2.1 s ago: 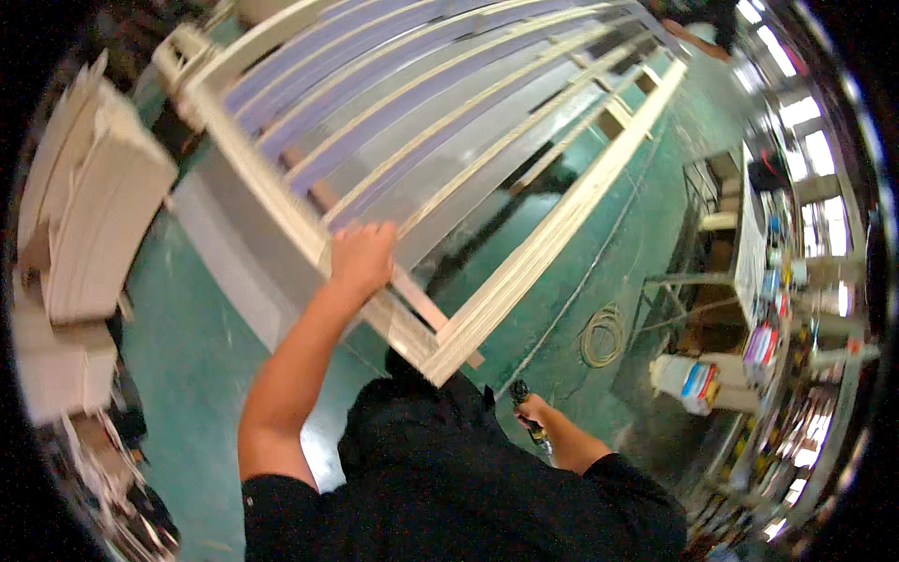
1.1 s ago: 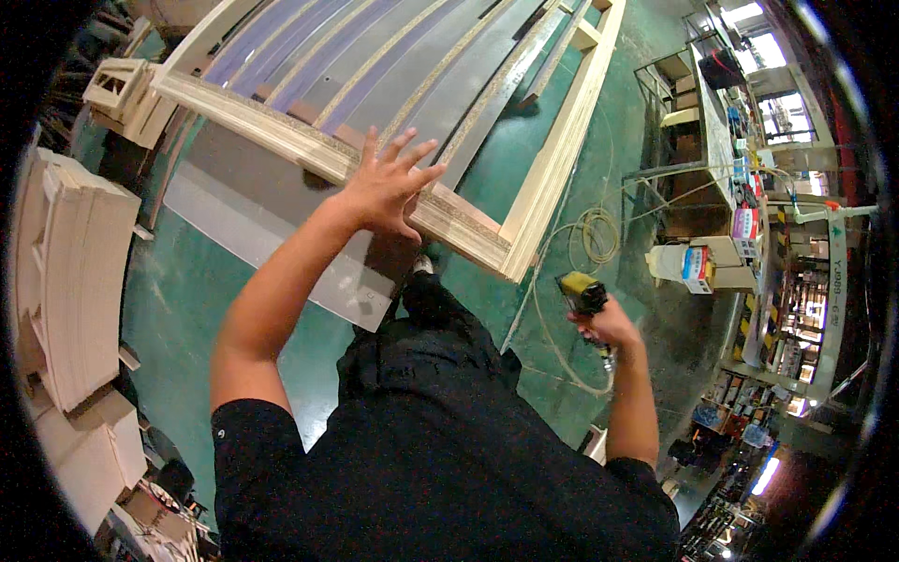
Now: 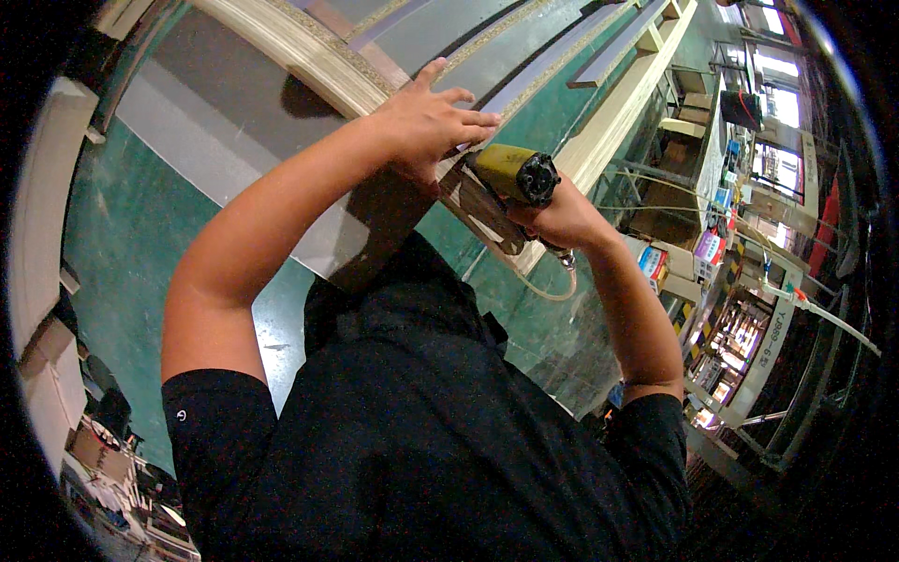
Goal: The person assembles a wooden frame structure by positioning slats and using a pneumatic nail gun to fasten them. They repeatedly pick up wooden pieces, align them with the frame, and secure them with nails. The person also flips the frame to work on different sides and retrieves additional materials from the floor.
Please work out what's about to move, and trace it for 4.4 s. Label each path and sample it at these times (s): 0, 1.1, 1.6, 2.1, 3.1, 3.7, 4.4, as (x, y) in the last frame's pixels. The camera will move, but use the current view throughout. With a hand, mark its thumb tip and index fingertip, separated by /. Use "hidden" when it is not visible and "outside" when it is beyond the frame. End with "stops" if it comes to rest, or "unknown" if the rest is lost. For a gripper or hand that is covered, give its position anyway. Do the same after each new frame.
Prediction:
yellow pneumatic nail gun: (508, 183) (497, 173) (457, 137) (457, 137) (416, 85) (402, 68) (386, 75)
left hand: (427, 185)/(491, 130) (357, 138)/(446, 74) (380, 138)/(447, 83) (379, 141)/(441, 87) (319, 89)/(397, 31) (322, 93)/(393, 42) (257, 50)/outside
right hand: (509, 214)/(492, 173) (501, 220)/(479, 179) (464, 175)/(454, 145) (460, 169)/(455, 141) (415, 121)/(409, 93) (400, 95)/(400, 72) (390, 113)/(385, 93)

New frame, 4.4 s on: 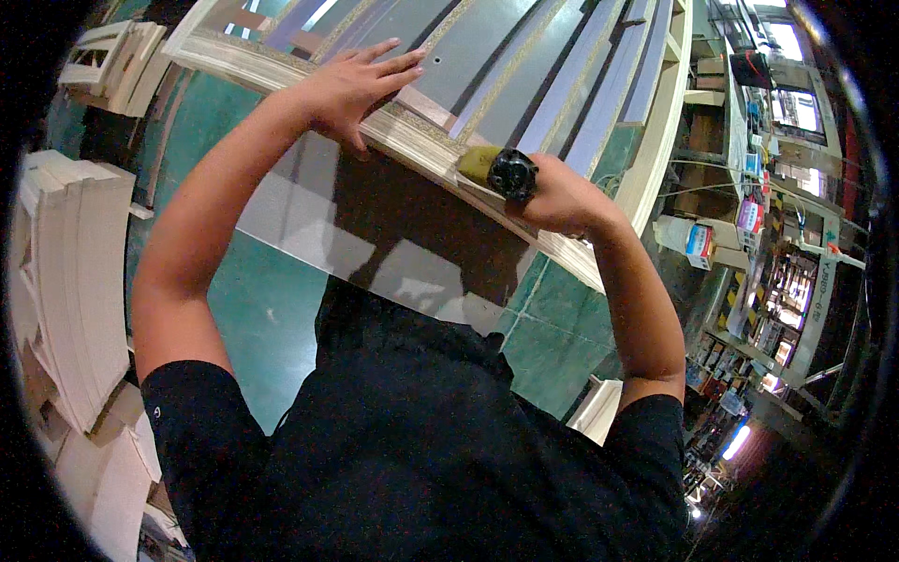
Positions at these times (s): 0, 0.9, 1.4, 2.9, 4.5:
yellow pneumatic nail gun: (500, 174) (443, 126) (448, 126) (368, 73) (334, 37)
left hand: (352, 142)/(415, 68) (374, 153)/(434, 93) (376, 150)/(434, 92) (310, 118)/(370, 55) (272, 101)/(321, 30)
right hand: (514, 210)/(500, 188) (449, 156)/(446, 134) (458, 157)/(451, 136) (366, 104)/(363, 80) (340, 66)/(337, 50)

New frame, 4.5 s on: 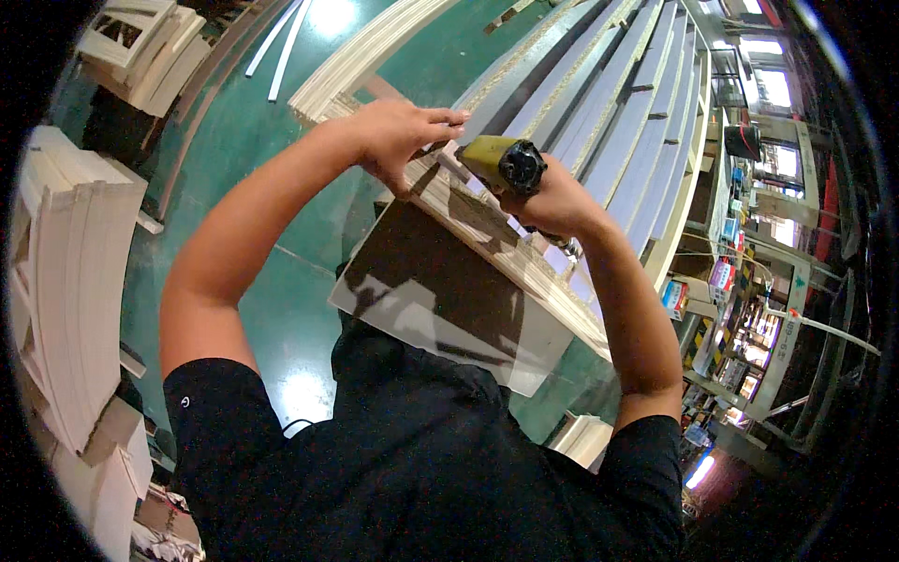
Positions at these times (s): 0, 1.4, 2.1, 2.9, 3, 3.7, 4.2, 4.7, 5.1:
yellow pneumatic nail gun: (499, 169) (471, 163) (526, 297) (519, 440) (516, 438) (587, 399) (652, 270) (723, 145) (688, 119)
left hand: (400, 191)/(459, 131) (402, 191)/(457, 135) (416, 164)/(446, 120) (553, 196)/(569, 176) (597, 264)/(610, 250) (644, 244)/(650, 229) (672, 225)/(664, 216) (657, 141)/(649, 129) (652, 139)/(647, 131)
right hand: (506, 205)/(497, 181) (466, 196)/(456, 162) (530, 322)/(524, 299) (516, 434)/(516, 434) (513, 435)/(513, 434) (582, 396)/(579, 398) (651, 274)/(650, 269) (727, 154)/(722, 143) (698, 125)/(689, 114)

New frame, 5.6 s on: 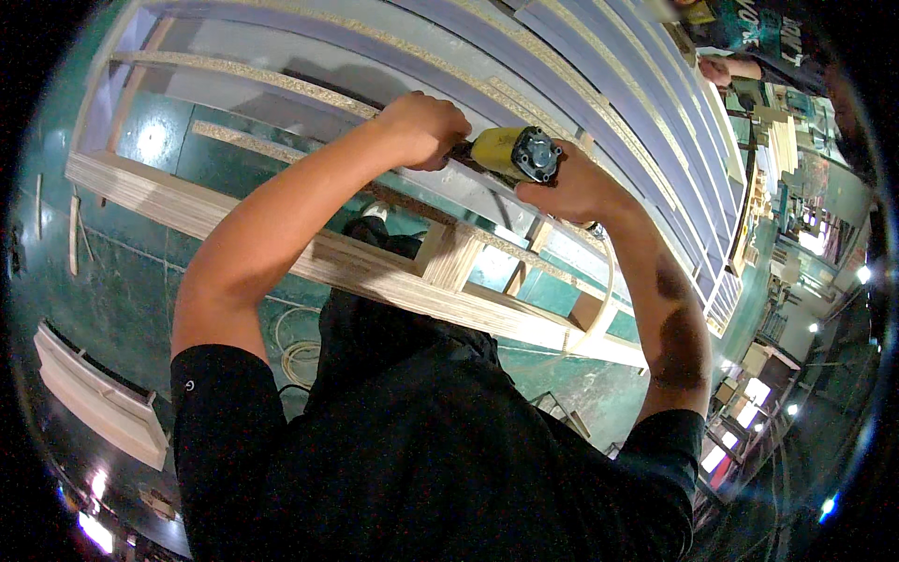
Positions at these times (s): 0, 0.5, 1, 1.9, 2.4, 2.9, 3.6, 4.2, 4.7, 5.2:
yellow pneumatic nail gun: (514, 156) (512, 158) (604, 232) (652, 278) (651, 283) (672, 249) (672, 246) (675, 242) (688, 208) (686, 209)
left hand: (440, 149)/(446, 139) (431, 148)/(438, 143) (445, 169)/(456, 134) (595, 247)/(605, 242) (594, 247)/(605, 240) (626, 214)/(628, 209) (620, 212)/(622, 212) (627, 225)/(628, 214) (641, 173)/(644, 170) (649, 176)/(643, 169)
right hand: (519, 196)/(520, 165) (516, 196)/(522, 156) (606, 259)/(610, 237) (654, 302)/(655, 278) (653, 305)/(654, 277) (673, 271)/(674, 246) (675, 268)/(678, 249) (678, 265)/(679, 244) (688, 230)/(688, 217) (687, 230)/(688, 218)

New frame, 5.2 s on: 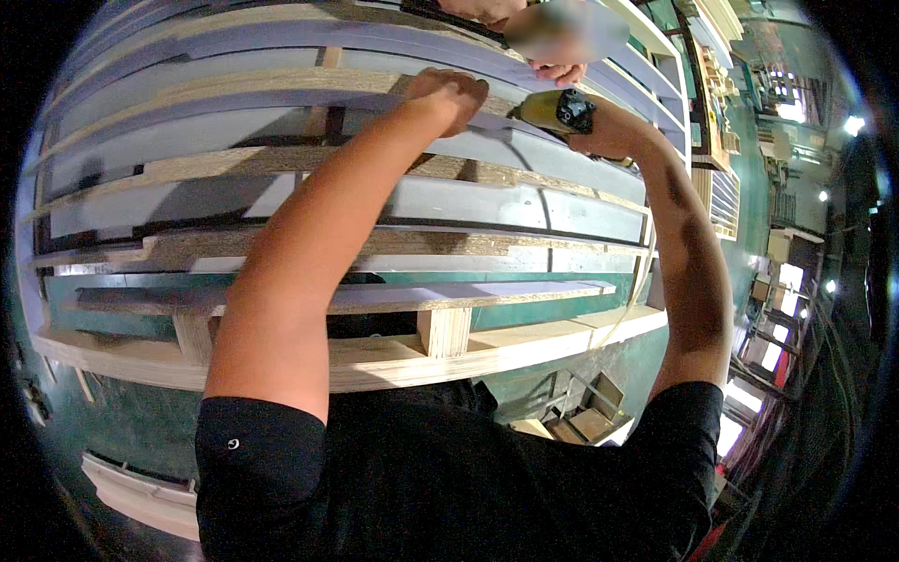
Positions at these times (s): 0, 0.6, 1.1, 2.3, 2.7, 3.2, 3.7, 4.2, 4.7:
yellow pneumatic nail gun: (558, 112) (290, 77) (177, 61) (128, 135) (103, 192) (115, 184) (275, 535) (455, 515) (449, 516)
left hand: (469, 98)/(466, 93) (195, 105)/(204, 63) (206, 95)/(216, 72) (191, 93)/(192, 61) (193, 174)/(193, 143) (196, 169)/(197, 145) (196, 158)/(199, 125) (169, 135)/(166, 108) (265, 427)/(263, 422)
right hand: (573, 141)/(569, 123) (373, 99)/(380, 63) (239, 71)/(253, 54) (213, 138)/(229, 102) (208, 176)/(222, 135) (226, 167)/(237, 130) (403, 452)/(406, 422) (434, 487)/(440, 491) (434, 501)/(441, 512)

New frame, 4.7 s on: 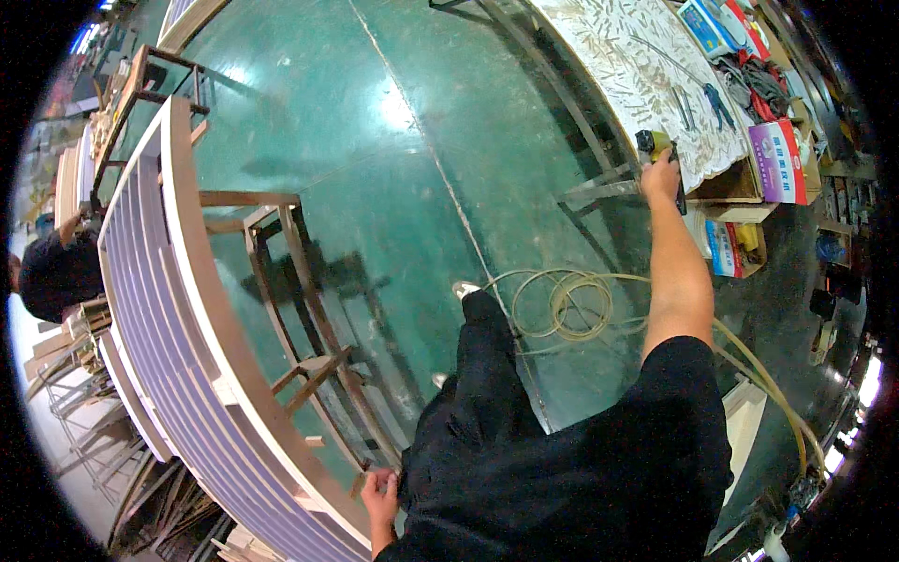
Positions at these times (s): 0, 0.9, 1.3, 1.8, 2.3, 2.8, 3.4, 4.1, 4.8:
yellow pneumatic nail gun: (657, 155) hidden hidden (739, 347) hidden hidden hidden hidden hidden
bundle of pale wooden strips: hidden hidden hidden (707, 454) (707, 454) (707, 454) (707, 454) (696, 413) (703, 407)
left hand: (387, 476)/(385, 475) (524, 477)/(523, 475) (588, 452)/(589, 451) (602, 441)/(596, 436) (687, 416)/(684, 415) (731, 401)/(726, 394) (741, 398)/(738, 394) (733, 410)/(730, 406) (733, 403)/(731, 396)
right hand: (648, 164)/(671, 148) (456, 453)/(453, 448) (440, 438)/(436, 425) (501, 520)/(497, 518) (602, 483)/(595, 479) (704, 456)/(697, 446) (742, 404)/(729, 404) (733, 410)/(727, 410) (733, 405)/(729, 400)

